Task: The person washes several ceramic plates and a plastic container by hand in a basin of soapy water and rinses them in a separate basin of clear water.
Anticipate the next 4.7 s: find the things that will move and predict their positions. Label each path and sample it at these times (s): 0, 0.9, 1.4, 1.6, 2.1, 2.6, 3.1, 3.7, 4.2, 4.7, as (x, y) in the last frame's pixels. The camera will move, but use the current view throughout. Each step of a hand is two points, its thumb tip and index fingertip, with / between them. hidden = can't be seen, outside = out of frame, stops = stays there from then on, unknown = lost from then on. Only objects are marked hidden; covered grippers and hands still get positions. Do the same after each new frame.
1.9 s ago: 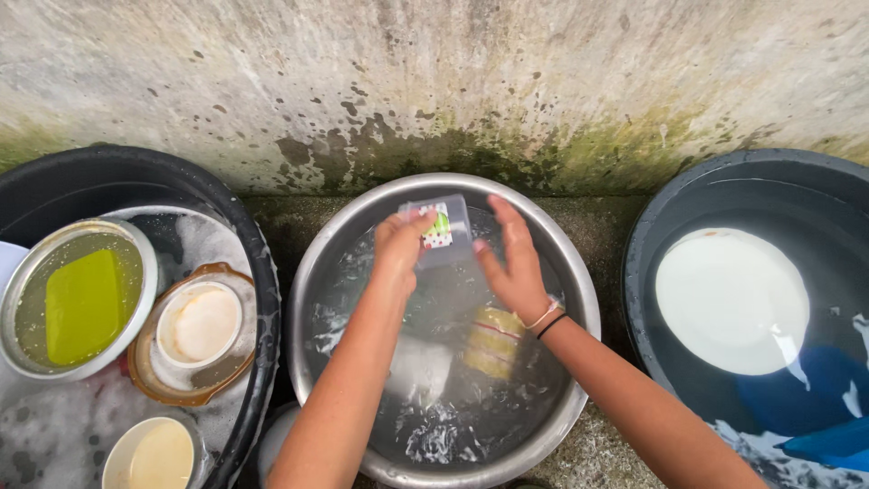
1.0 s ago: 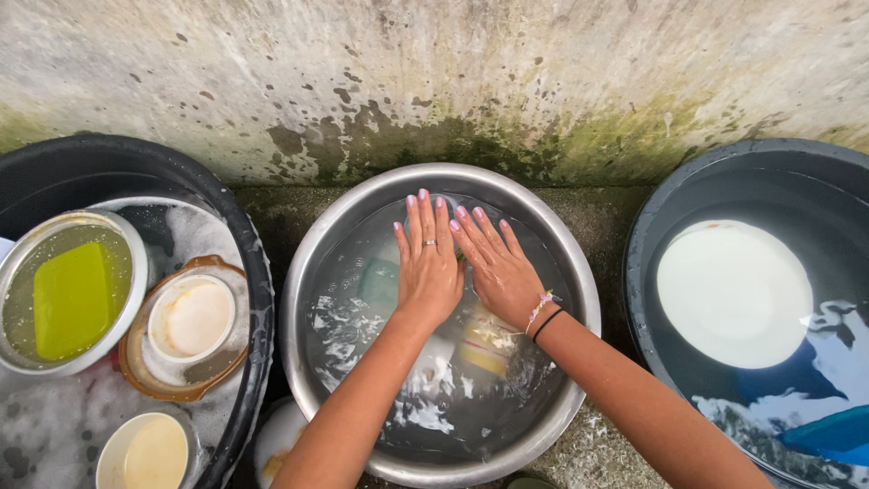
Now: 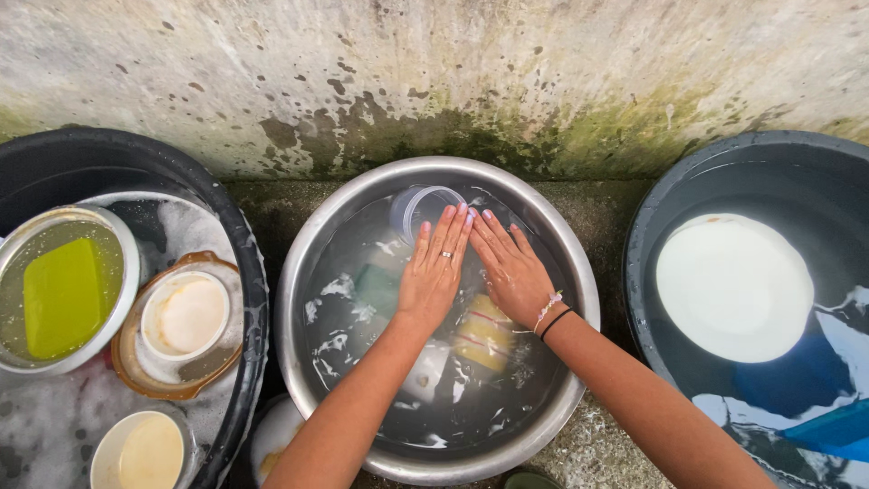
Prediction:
clear plastic container with dotted label: (428, 219) (433, 223) (460, 234) (458, 227) (464, 238) (461, 230) (464, 241) (477, 242) (471, 232) (464, 256)
green translucent cup: (379, 288) (379, 288) (379, 288) (379, 288) (379, 288) (379, 288) (366, 291) (394, 261) (389, 267) (385, 280)
left hand: (450, 260)/(465, 213) (421, 278)/(397, 211) (401, 265)/(369, 224) (380, 264)/(337, 218) (356, 259)/(322, 214) (360, 260)/(322, 213) (434, 281)/(413, 242) (386, 258)/(400, 234) (390, 257)/(385, 227) (389, 267)/(384, 240)
right hand: (494, 277)/(471, 224) (453, 267)/(438, 238) (437, 277)/(441, 255) (455, 272)/(436, 244) (451, 276)/(455, 230) (463, 267)/(448, 245) (471, 275)/(468, 270) (460, 290)/(462, 270) (470, 280)/(455, 253) (468, 295)/(449, 277)

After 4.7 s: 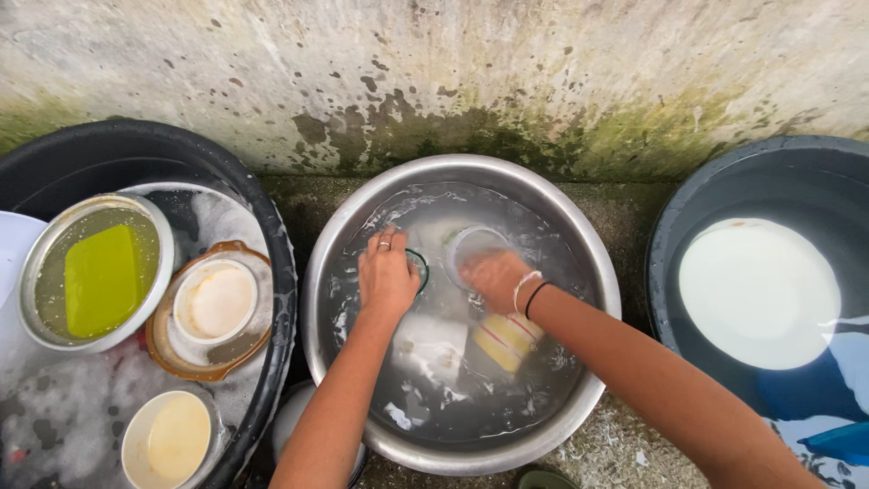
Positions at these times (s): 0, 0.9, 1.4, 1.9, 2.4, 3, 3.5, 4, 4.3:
clear plastic container with dotted label: (479, 254) (443, 245) (436, 235) (431, 232) (445, 233) (450, 242) (454, 237) (458, 241) (460, 243)
left hand: (406, 262)/(402, 235) (414, 197)/(428, 211) (401, 193)/(419, 208) (392, 192)/(421, 209) (407, 185)/(430, 204) (416, 193)/(435, 215) (414, 191)/(434, 208) (421, 192)/(439, 211) (425, 194)/(441, 213)
right hand: (483, 293)/(464, 274) (456, 292)/(424, 262) (446, 290)/(421, 264) (477, 221)/(463, 214) (483, 222)/(470, 219) (488, 236)/(472, 223) (494, 231)/(486, 214) (493, 237)/(486, 221) (497, 241)/(490, 222)

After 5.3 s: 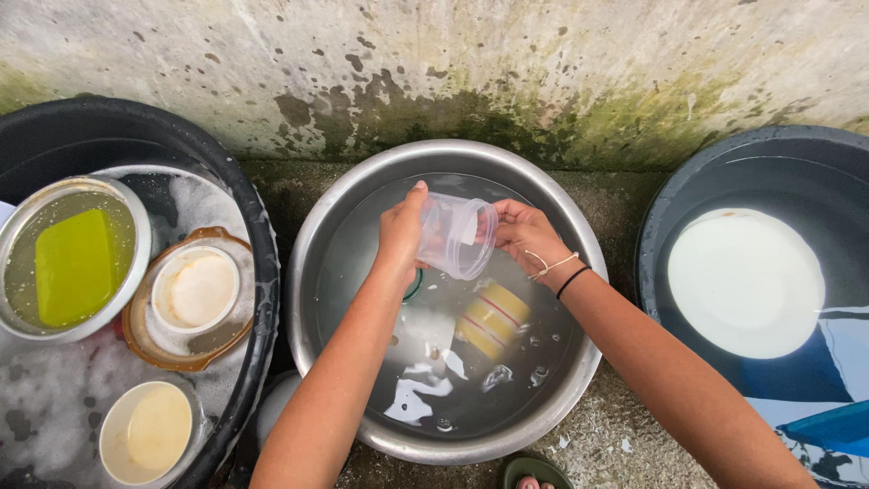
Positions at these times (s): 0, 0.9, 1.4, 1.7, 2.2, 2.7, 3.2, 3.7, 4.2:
clear plastic container with dotted label: (455, 235) (506, 249) (510, 250) (509, 250) (505, 249) (494, 248) stops
left hand: (420, 185)/(435, 204) (489, 246)/(487, 183) (500, 252)/(493, 171) (501, 251)/(495, 175) (500, 262)/(492, 175) (491, 256)/(481, 184) (493, 247)/(479, 189) (501, 256)/(479, 184) (481, 241)/(477, 185)
right hand: (489, 233)/(485, 216) (550, 216)/(549, 227) (554, 198)/(566, 231) (551, 202)/(564, 235) (543, 203)/(555, 233) (527, 202)/(541, 229) (522, 200)/(534, 227) (522, 198)/(534, 226) (528, 204)/(546, 230)

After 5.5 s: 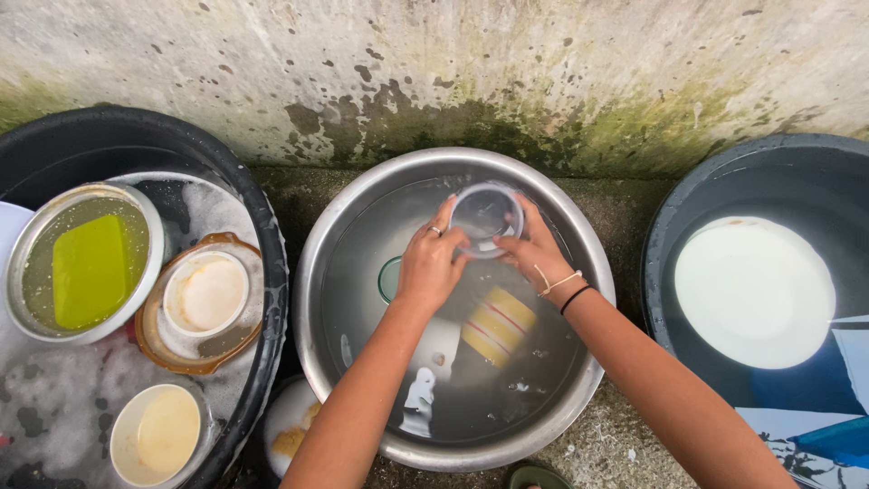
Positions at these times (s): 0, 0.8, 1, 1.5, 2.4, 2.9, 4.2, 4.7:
clear plastic container with dotted label: (486, 221) (478, 234) (480, 201) (496, 132) (491, 139) (464, 227) stops
left hand: (466, 258)/(461, 248) (443, 256)/(458, 245) (453, 230)/(464, 222) (458, 174)/(442, 193) (462, 184)/(460, 180) (471, 272)/(454, 188) (436, 239)/(427, 221) (437, 239)/(429, 219)
right hand: (494, 236)/(505, 192) (506, 250)/(500, 208) (505, 234)/(507, 181) (509, 176)/(502, 160) (503, 188)/(502, 182) (481, 230)/(501, 229) (479, 236)/(498, 236) (479, 241)/(503, 248)

